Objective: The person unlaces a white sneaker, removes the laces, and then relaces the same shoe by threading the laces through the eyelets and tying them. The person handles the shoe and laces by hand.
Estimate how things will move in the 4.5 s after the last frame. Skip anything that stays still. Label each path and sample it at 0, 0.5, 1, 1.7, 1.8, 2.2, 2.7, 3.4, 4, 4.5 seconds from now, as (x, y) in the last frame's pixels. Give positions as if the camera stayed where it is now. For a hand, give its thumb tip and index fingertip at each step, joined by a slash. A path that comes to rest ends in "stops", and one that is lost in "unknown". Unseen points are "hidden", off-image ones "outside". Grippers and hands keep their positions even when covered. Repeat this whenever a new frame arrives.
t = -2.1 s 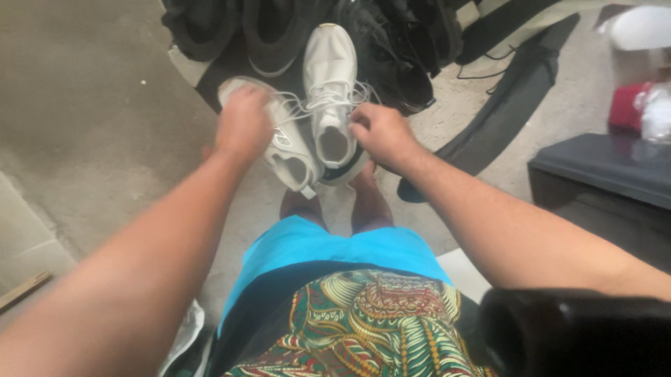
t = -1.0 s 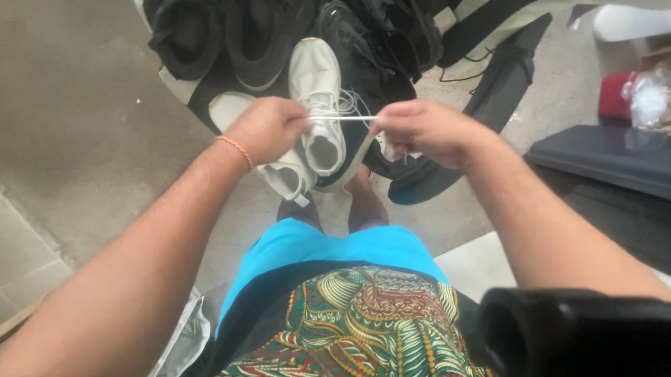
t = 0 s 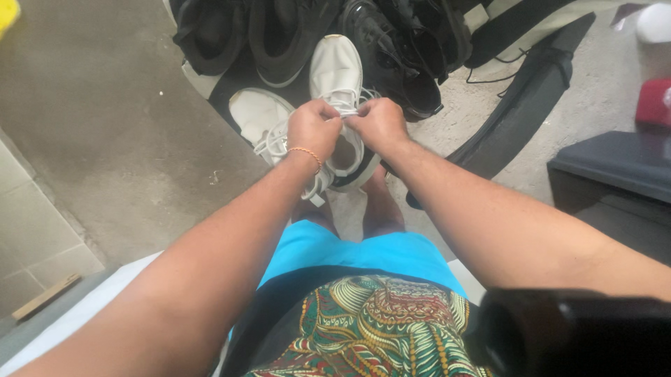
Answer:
white shoelace: (344, 109) (343, 106) (340, 106) (347, 109) (348, 112) (346, 115) (313, 110) (323, 109) (319, 116) (330, 106)
left hand: (336, 121)/(336, 117) (337, 114)/(336, 114) (343, 119)/(341, 117) (341, 129)/(346, 119) (319, 120)/(321, 110) (299, 134)/(297, 131) (308, 126)/(305, 120) (316, 121)/(319, 111) (230, 161)/(239, 154) (291, 119)/(284, 110)
right hand: (348, 122)/(359, 118) (351, 122)/(350, 118) (344, 125)/(345, 119) (370, 114)/(368, 114) (401, 99)/(397, 99) (472, 61)/(466, 61) (317, 126)/(315, 119) (324, 124)/(324, 124) (362, 133)/(366, 122) (360, 146)/(360, 143)

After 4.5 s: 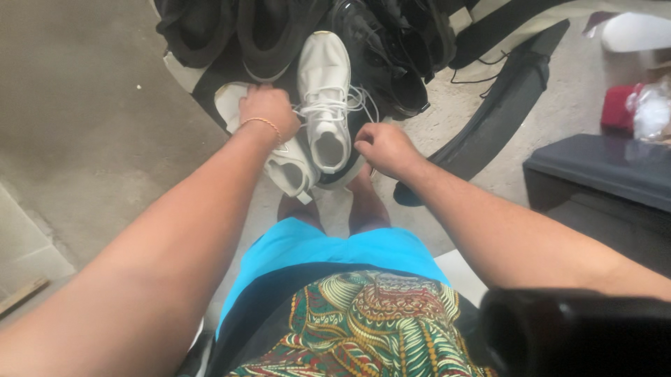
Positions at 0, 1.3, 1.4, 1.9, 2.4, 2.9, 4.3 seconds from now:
white sneaker: (273, 152) (273, 152) (273, 152) (273, 152) (273, 152) (273, 152) (246, 229)
white sneaker: (325, 101) (325, 101) (325, 101) (325, 101) (325, 101) (325, 101) (344, 150)
white shoelace: (330, 105) (352, 103) (354, 102) (351, 100) (345, 96) (359, 138) (359, 138)
left hand: (291, 117)/(284, 108) (347, 119)/(349, 115) (342, 114)/(344, 111) (344, 116)/(343, 112) (346, 120)/(347, 114) (260, 146)/(222, 129) (215, 238)/(208, 212)
right hand: (360, 146)/(360, 143) (359, 118)/(361, 129) (356, 120)/(361, 122) (362, 123)/(359, 121) (363, 108)/(361, 111) (371, 114)/(378, 130) (380, 162)/(378, 148)

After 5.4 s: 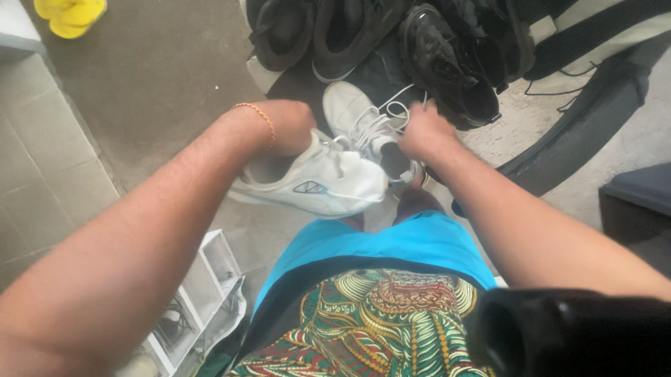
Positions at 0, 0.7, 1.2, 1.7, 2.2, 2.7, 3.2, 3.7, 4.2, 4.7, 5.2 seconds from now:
white sneaker: (315, 180) (334, 172) (326, 182) (321, 184) (382, 150) (394, 187) (369, 141) (402, 113) (443, 145) (419, 132) (421, 115)
white sneaker: (367, 128) (349, 111) (371, 127) (383, 132) (471, 86) (455, 106) (463, 103) (400, 143) (431, 112) (473, 71) (462, 45)
left hand: (299, 138)/(303, 142) (311, 141)/(323, 141) (298, 142)/(316, 141) (297, 143)/(311, 141) (394, 111)/(416, 114) (400, 127)/(403, 134) (343, 98)/(359, 97) (341, 114)/(359, 107) (398, 128)/(415, 123) (376, 122)/(386, 113) (376, 112)/(384, 108)
right hand: (401, 136)/(417, 111) (367, 136)/(350, 121) (400, 142)/(420, 129) (418, 174)/(426, 132) (466, 148)/(475, 128) (477, 145)/(478, 117) (460, 135)/(459, 121) (426, 157)/(421, 162) (422, 159)/(414, 152) (448, 133)/(437, 121) (441, 95)/(428, 83)

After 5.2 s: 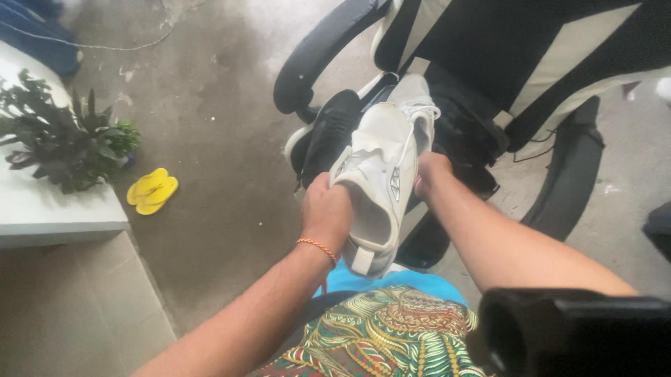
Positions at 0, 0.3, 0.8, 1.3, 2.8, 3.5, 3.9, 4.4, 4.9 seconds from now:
white sneaker: (375, 183) (377, 182) (408, 186) (395, 190) (409, 201) (416, 205) (389, 187) (390, 192) (398, 189)
white sneaker: (418, 115) (420, 110) (398, 105) stops
white shoelace: (398, 155) (398, 155) (398, 155) (398, 155) (398, 155) (409, 170) (435, 117) (428, 107) (425, 115)
left hand: (338, 190)/(349, 184) (343, 189)/(352, 186) (378, 191)/(380, 187) (385, 200)/(378, 185) (375, 217)/(386, 195) (380, 218)/(391, 199) (367, 200)/(368, 187) (372, 203)/(371, 190) (379, 203)/(380, 184)
right hand: (418, 156)/(405, 149) (419, 160)/(413, 160) (452, 198)/(442, 186) (417, 209)/(413, 191) (417, 161)/(413, 169) (410, 180)/(407, 183) (473, 107)/(467, 114) (416, 158)/(426, 154) (397, 178)/(399, 183)

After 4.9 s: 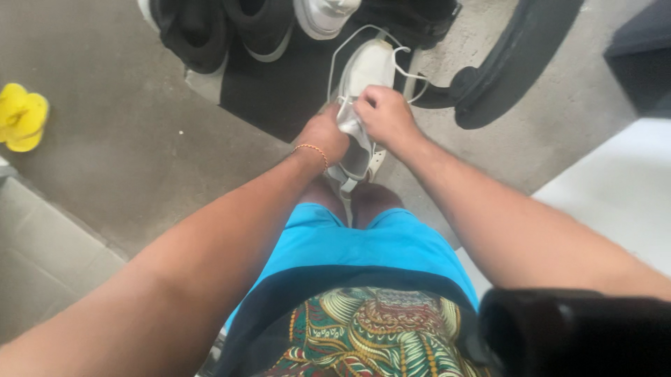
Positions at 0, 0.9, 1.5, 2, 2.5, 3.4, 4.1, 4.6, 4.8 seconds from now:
white sneaker: (359, 113) (352, 112) (346, 102) (362, 145) (360, 139) (363, 121) (366, 132) stops
white shoelace: (367, 52) (362, 57) (356, 100) (368, 126) (368, 127) (376, 146) (368, 149) (380, 167) (398, 179)
left hand: (338, 136)/(335, 109) (341, 135)/(320, 90) (342, 123)/(313, 88) (351, 166)/(325, 117) (348, 166)/(323, 112) (348, 158)/(323, 107) (322, 116)/(324, 112) (367, 95)/(376, 95) (391, 84)/(401, 82)
right hand: (355, 102)/(358, 106) (369, 107)/(369, 98) (328, 226)/(331, 222) (371, 139)/(385, 147) (372, 157)/(377, 165) (373, 145)/(367, 148) (375, 162)/(377, 169) (362, 182)/(358, 189) (364, 181)/(360, 190)

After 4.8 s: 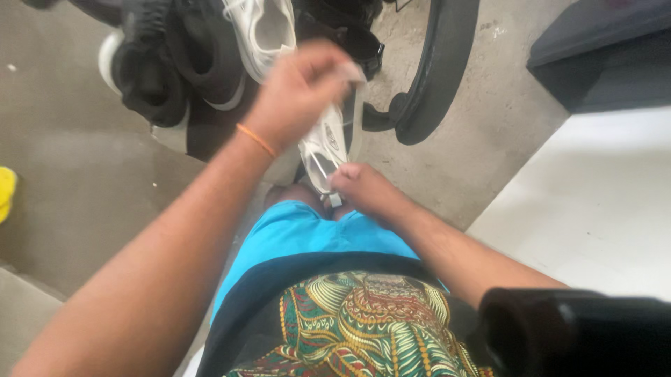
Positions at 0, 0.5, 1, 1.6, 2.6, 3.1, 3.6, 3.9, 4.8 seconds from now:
white sneaker: (324, 141) (324, 141) (330, 124) (330, 122) (298, 102) stops
white sneaker: (262, 26) (240, 3) (232, 5) stops
white shoelace: (323, 157) (327, 152) (347, 166) (380, 178) (375, 166) (388, 188) (422, 246) (438, 240) (431, 227)
left hand: (337, 87)/(346, 84) (297, 54)/(297, 37) (308, 98)/(317, 79) (308, 96)/(312, 71) (297, 130)/(290, 119) (392, 179)/(400, 185) (398, 191)/(403, 191) (454, 227)/(452, 228) (430, 205)/(444, 195)
right hand: (331, 182)/(328, 191) (341, 181)/(341, 190) (376, 218)/(379, 222) (436, 244)/(440, 264) (441, 200)/(432, 175) (434, 240)/(420, 233) (458, 323)/(432, 304) (436, 300)/(434, 281) (469, 267)/(449, 264)

